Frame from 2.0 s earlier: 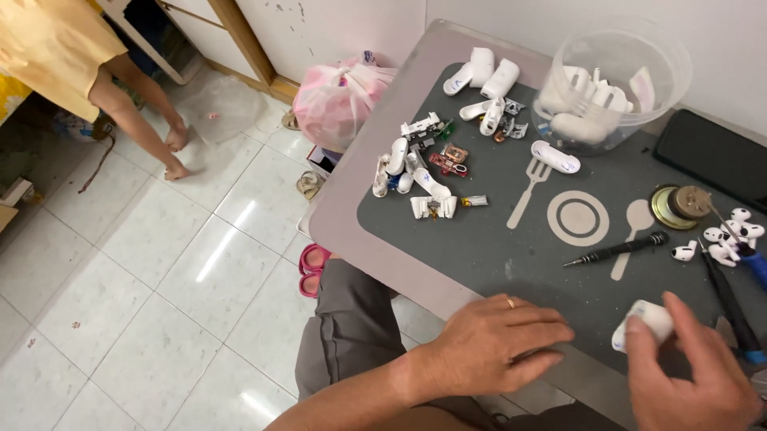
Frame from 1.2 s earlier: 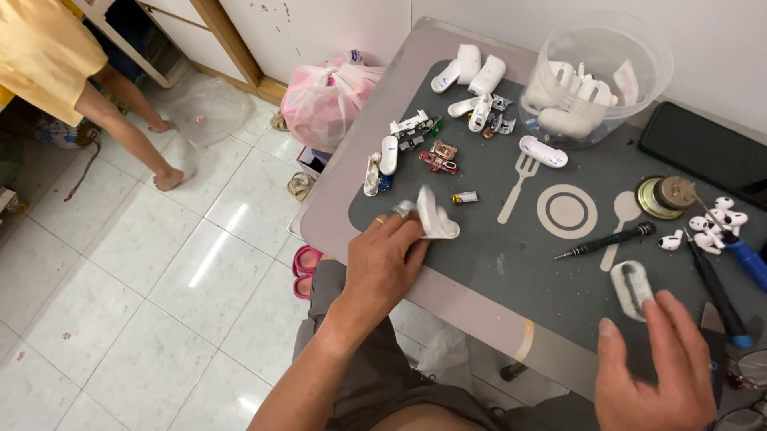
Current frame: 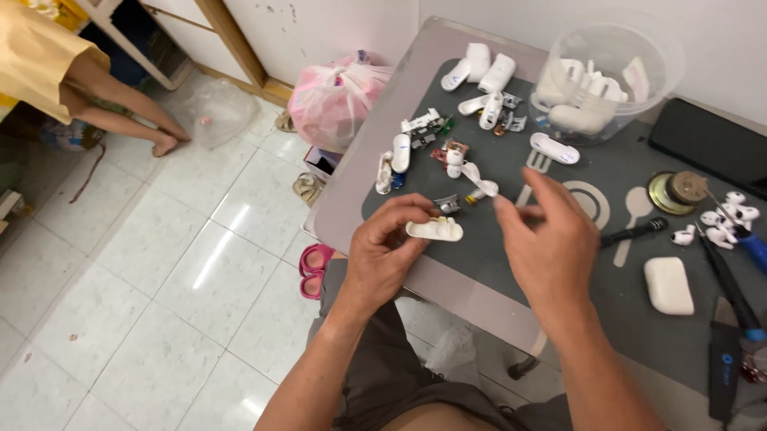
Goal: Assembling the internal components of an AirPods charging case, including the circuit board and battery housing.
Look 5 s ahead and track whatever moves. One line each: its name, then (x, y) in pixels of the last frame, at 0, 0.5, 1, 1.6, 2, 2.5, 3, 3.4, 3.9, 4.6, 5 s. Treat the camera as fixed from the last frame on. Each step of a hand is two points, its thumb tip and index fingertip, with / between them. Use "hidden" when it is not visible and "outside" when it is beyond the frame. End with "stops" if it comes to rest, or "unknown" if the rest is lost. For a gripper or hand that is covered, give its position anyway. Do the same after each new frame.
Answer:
white inner tray with yellow tape: (434, 229) (469, 255) (487, 271) (480, 280) (494, 298) (507, 298) (538, 308) (543, 304) (620, 294) stops
white figure-eight lid liner: (455, 163) (455, 163) (455, 163) (455, 163) (455, 163) (455, 163) (455, 163) (455, 163) (455, 163) (430, 199) (419, 225)
white lid liner with blue marks: (481, 181) (481, 181) (481, 181) (481, 181) (481, 181) (481, 181) (481, 181) (481, 181) (481, 181) (464, 224) (451, 220)
left hand: (434, 233)/(430, 225) (444, 267)/(458, 230) (467, 278)/(477, 247) (480, 303)/(484, 264) (500, 315)/(514, 283) (490, 316)/(540, 287) (515, 325)/(583, 280) (520, 320)/(584, 274) (425, 229)/(428, 201) (445, 227)/(446, 211) (436, 225)/(441, 207)
right hand: (498, 201)/(522, 174) (482, 275)/(492, 247) (491, 286)/(503, 263) (492, 304)/(508, 264) (477, 312)/(497, 266) (518, 298)/(538, 276) (519, 301)/(547, 313) (523, 308)/(549, 307) (610, 318)/(644, 296) (471, 240)/(486, 194) (460, 231)/(464, 206)

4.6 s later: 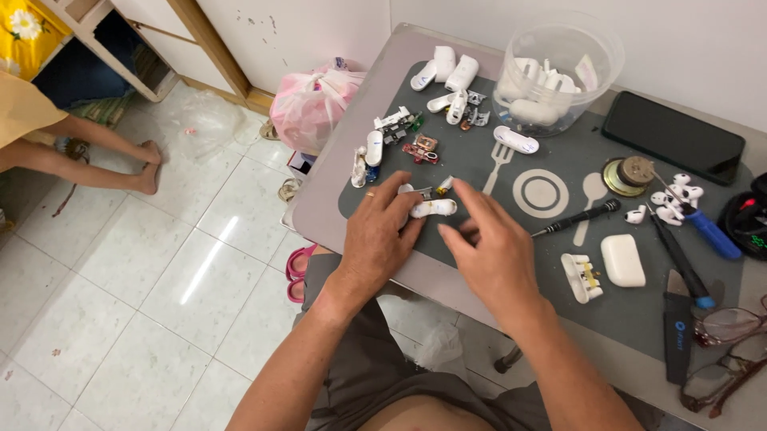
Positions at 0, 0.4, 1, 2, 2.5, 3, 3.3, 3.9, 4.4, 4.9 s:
white figure-eight lid liner: (406, 192) (395, 214) (376, 207) (528, 279) (557, 251) stops
white lid liner with blue marks: (434, 208) (425, 208) (422, 203) (422, 203) (443, 223) (435, 217) (428, 205) (419, 206) stops
silver metal hinge: (424, 192) (424, 192) (424, 192) (424, 192) (415, 193) (406, 195) (415, 199) (447, 222) (449, 226) (463, 237)
left hand: (421, 217)/(421, 201) (412, 215)/(415, 197) (353, 193)/(380, 172) (452, 243)/(461, 212) (424, 243)/(436, 224) (403, 208)/(405, 195) (411, 214)/(416, 197) (434, 232)/(443, 210) (444, 231)/(454, 245) (450, 237)/(460, 256)
right hand: (445, 227)/(456, 183) (434, 220)/(436, 195) (431, 232)/(442, 201) (533, 296)/(543, 276) (510, 293)/(525, 265) (439, 222)/(439, 212) (444, 227)/(441, 204) (457, 236)/(458, 225) (466, 234)/(458, 223) (477, 236)/(466, 227)

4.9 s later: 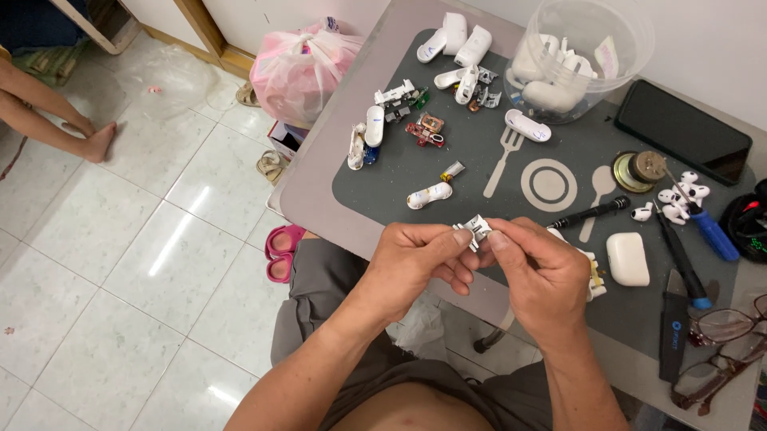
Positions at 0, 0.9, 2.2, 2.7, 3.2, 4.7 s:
silver metal hinge: (475, 231) (505, 259) (503, 257) (500, 251) (499, 242) (385, 187)
left hand: (464, 234)/(474, 254) (500, 281)/(514, 277) (494, 272)/(512, 261) (508, 274)/(516, 261) (503, 263)/(514, 251) (399, 100)/(400, 80)
right hand: (494, 233)/(482, 222) (518, 274)/(518, 252) (514, 278)/(524, 256) (519, 258)/(518, 241) (515, 252)/(517, 228) (492, 286)/(487, 269)

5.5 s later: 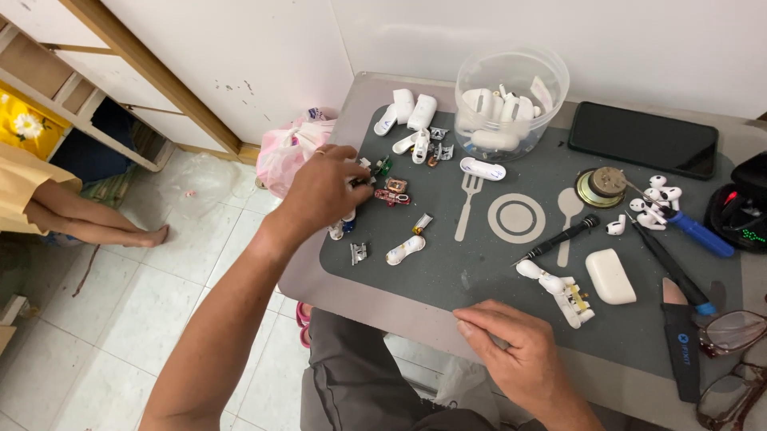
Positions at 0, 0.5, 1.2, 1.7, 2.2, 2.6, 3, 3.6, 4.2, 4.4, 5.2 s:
dark grey metal hinge: (363, 180) (398, 215) (476, 293) (476, 303) (479, 303) (478, 303) (479, 302) (475, 306) (389, 219) (388, 219) (381, 222)
left hand: (364, 192)/(366, 180) (391, 229)/(394, 210) (467, 311)/(477, 284) (466, 316)/(476, 290) (467, 322)/(475, 293) (464, 322)/(473, 294) (467, 319)/(471, 290) (467, 322)/(473, 295) (380, 229)/(388, 211) (383, 218)/(392, 196) (451, 165)/(461, 159)
right hand: (464, 330)/(456, 316) (464, 331)/(456, 315) (501, 315)/(492, 291) (492, 313)/(486, 290) (493, 315)/(490, 291) (492, 315)/(489, 292) (493, 314)/(490, 292) (489, 318)/(486, 297) (475, 322)/(466, 306) (477, 323)/(468, 307) (485, 325)/(476, 307)

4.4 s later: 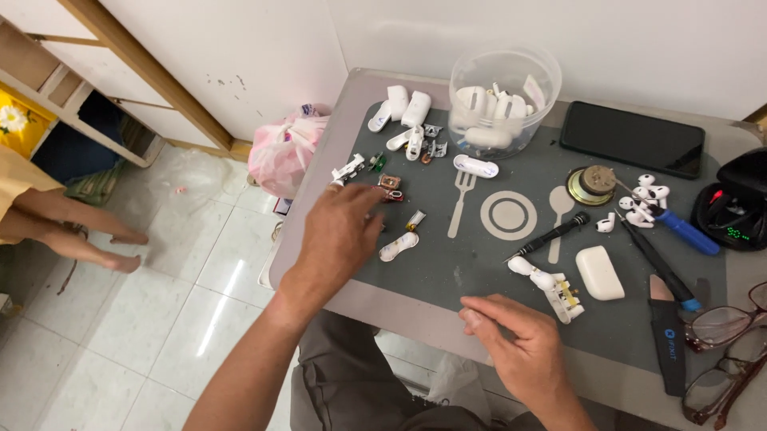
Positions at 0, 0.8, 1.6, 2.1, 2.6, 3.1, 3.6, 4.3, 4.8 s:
silver metal hinge: (437, 148) hidden (463, 285) (463, 286) (463, 284) (467, 292) (470, 295) (480, 317) (484, 304)
left hand: (377, 215)/(386, 194) (446, 163)/(455, 157) (448, 279)/(466, 263) (452, 288)/(467, 265) (448, 281)/(463, 258) (452, 299)/(466, 266) (450, 302)/(466, 267) (468, 320)/(475, 306) (472, 311)/(479, 290)
right hand: (469, 321)/(461, 305) (477, 323)/(469, 306) (476, 319)/(490, 281) (477, 312)/(484, 286) (471, 308)/(476, 285) (474, 307)/(477, 294) (482, 312)/(480, 301) (499, 314)/(480, 318) (499, 314)/(491, 304)

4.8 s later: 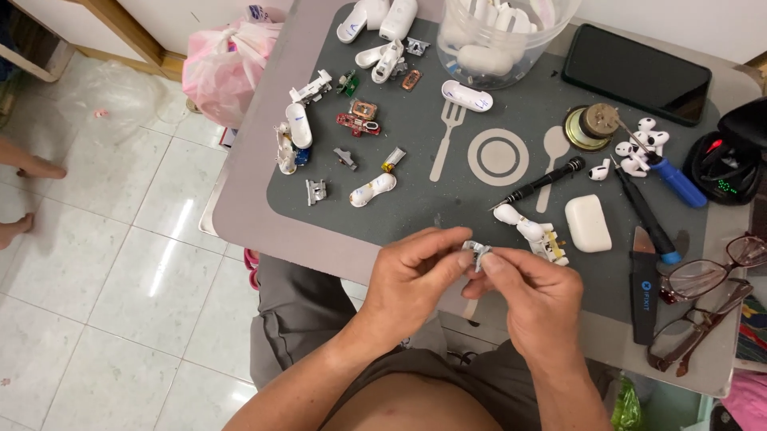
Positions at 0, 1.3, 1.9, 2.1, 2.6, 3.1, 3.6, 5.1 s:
white inner tray with yellow tape: (549, 244) (549, 244) (549, 244) (549, 244) (549, 244) (546, 249) (558, 266) (532, 270)
white figure-eight lid liner: (518, 221) (518, 221) (518, 221) (518, 221) (518, 221) (526, 214) (536, 205) (528, 198)
silver metal hinge: (476, 254) (482, 262) (486, 260) (518, 276) (591, 271) stops
black precision screwdriver: (539, 183) (539, 183) (539, 183) (539, 183) (539, 183) (532, 191) (518, 157) (518, 159)
left hand: (465, 263)/(474, 239) (475, 278)/(485, 248) (484, 284)/(489, 254) (488, 294)/(499, 254) (496, 302)/(511, 282) (525, 252)/(554, 228) (536, 225)/(569, 195) (451, 329)/(454, 319)
right hand: (492, 265)/(482, 254) (501, 270)/(497, 261) (513, 267)/(502, 258) (544, 284)/(537, 274) (624, 292)/(627, 284) (566, 281)/(582, 262) (557, 295)/(559, 288) (535, 289)/(544, 261)

